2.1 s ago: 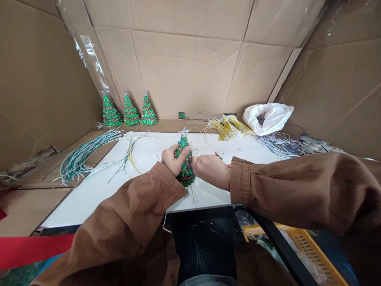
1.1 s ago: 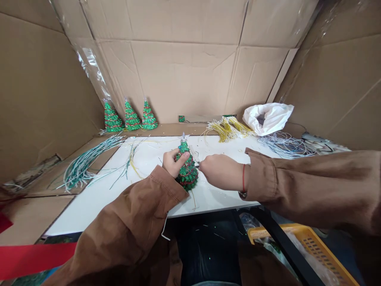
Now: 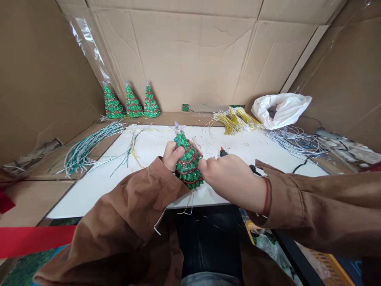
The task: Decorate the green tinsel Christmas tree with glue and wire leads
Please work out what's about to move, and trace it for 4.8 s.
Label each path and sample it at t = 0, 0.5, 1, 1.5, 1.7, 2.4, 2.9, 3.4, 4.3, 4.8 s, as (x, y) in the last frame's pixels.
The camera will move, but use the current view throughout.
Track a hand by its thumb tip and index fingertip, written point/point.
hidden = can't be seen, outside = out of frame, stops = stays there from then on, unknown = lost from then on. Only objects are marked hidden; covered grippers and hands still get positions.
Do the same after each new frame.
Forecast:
left hand: (186, 148)/(198, 152) (194, 141)/(195, 152) (196, 145)/(194, 155) (196, 145)/(192, 156) (196, 145)/(192, 156) (195, 145)/(193, 155) (196, 147)/(194, 155) (196, 146)/(194, 155) (196, 146)/(193, 156) (195, 147)/(191, 156)
right hand: (212, 168)/(210, 174) (207, 163)/(210, 165) (209, 164)/(211, 169) (209, 165)/(211, 170) (210, 167)/(212, 172) (209, 165)/(211, 171) (208, 167)/(211, 172) (208, 166)/(212, 171) (207, 168)/(211, 171) (205, 167)/(214, 177)

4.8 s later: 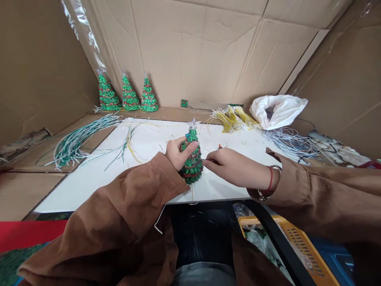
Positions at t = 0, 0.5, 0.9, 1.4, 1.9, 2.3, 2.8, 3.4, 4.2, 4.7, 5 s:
small red-handled pliers: (208, 161) (206, 160) (207, 161) (207, 161) hidden hidden hidden (207, 163) (214, 167) (219, 170) (211, 167)
right hand: (206, 162)/(214, 173) (204, 156)/(210, 162) (203, 161)/(209, 168) (203, 163)/(208, 173) (208, 164)/(211, 168) (204, 163)/(208, 172) (210, 164)/(210, 168) (199, 163)/(211, 172) unknown

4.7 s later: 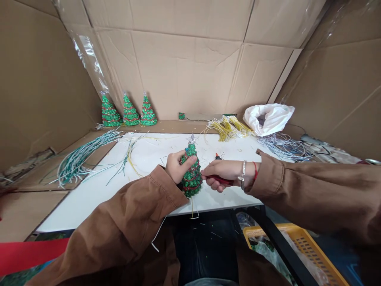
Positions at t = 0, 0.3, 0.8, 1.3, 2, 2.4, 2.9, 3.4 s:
small red-handled pliers: (215, 179) (208, 177) (210, 178) (213, 178) (211, 175) (212, 178) (210, 178) (211, 182)
right hand: (201, 174)/(206, 179) (200, 175)/(204, 177) (204, 178)/(205, 182) (205, 172)/(208, 188) (203, 174)/(207, 179) (201, 175)/(209, 182) (200, 175)/(208, 182) (199, 178)/(206, 185)

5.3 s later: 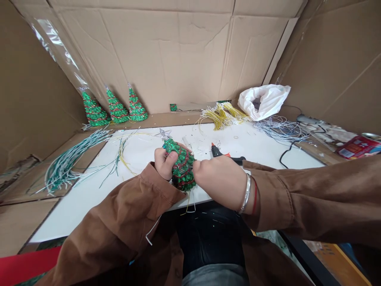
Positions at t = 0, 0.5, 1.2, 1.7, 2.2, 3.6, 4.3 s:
left hand: (177, 154)/(190, 153) (184, 152)/(187, 159) (186, 151)/(184, 161) (188, 150)/(183, 161) (185, 150)/(186, 157) (190, 157)/(191, 157) (190, 156)/(190, 156)

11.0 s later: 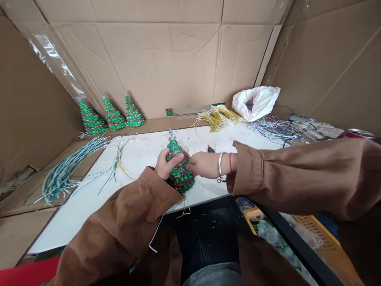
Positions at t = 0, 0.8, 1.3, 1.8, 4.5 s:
left hand: (184, 156)/(188, 157) (183, 156)/(186, 157) (187, 158)/(187, 158) (177, 153)/(183, 154) (194, 157)/(191, 160)
right hand: (191, 171)/(196, 175) (192, 173)/(194, 176) (190, 169)/(197, 173) (191, 165)/(206, 177) unknown

